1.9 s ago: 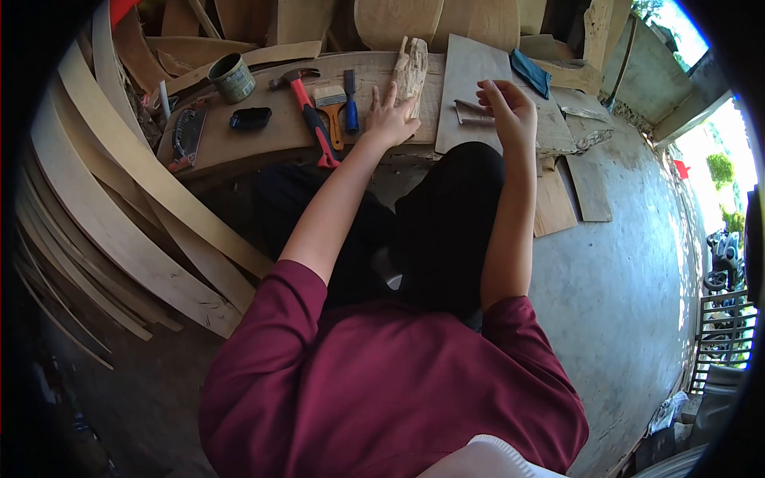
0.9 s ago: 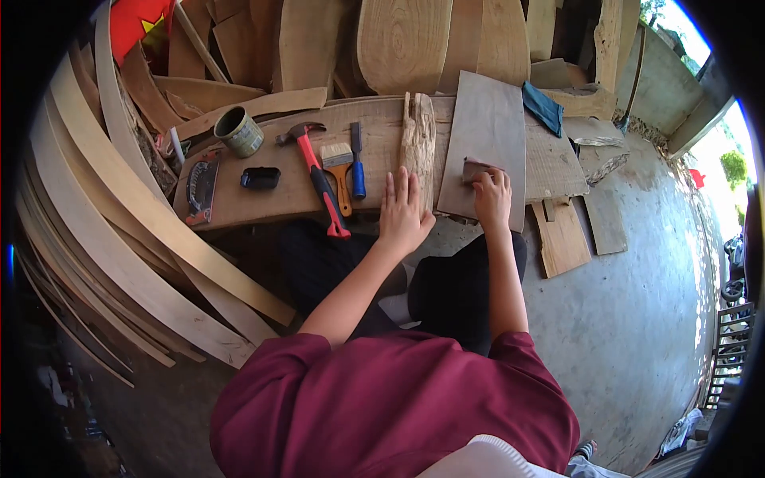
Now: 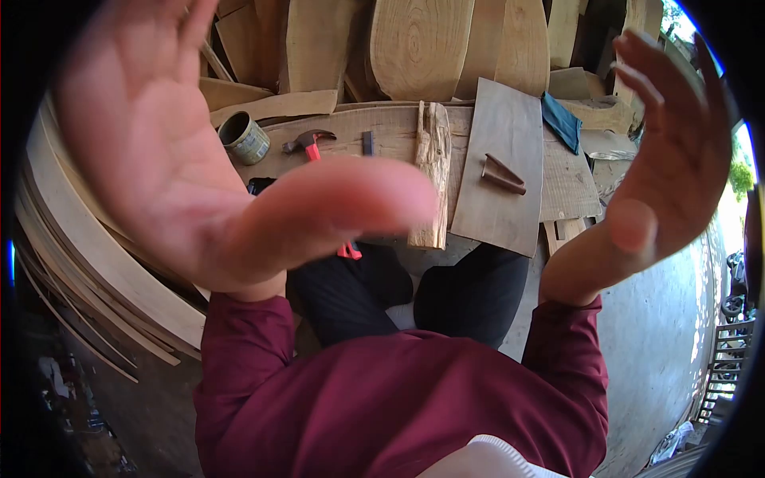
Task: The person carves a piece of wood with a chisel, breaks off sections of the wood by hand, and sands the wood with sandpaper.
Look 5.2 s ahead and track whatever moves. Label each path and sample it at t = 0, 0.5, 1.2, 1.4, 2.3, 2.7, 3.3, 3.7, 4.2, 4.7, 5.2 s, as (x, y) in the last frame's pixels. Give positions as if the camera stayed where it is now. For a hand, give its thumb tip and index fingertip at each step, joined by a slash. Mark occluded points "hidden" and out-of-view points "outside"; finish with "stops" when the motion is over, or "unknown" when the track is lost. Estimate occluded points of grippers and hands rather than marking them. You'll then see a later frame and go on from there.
right hand: (637, 151)/(667, 51) (618, 93)/(645, 41) (596, 54)/(615, 31) (612, 75)/(628, 55) (551, 282)/(543, 280) (487, 190)/(534, 138) (434, 218)/(431, 165) (402, 235)/(403, 182) (643, 383)/(740, 197) unknown

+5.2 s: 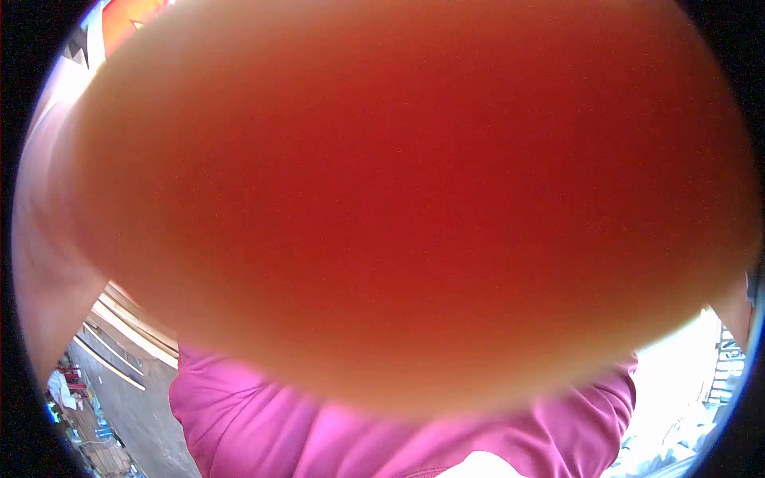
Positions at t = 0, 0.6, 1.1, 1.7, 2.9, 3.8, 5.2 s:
folded brown sandpaper: (500, 158) (500, 158) (500, 158) (500, 158) (494, 161) (426, 143) (435, 133)

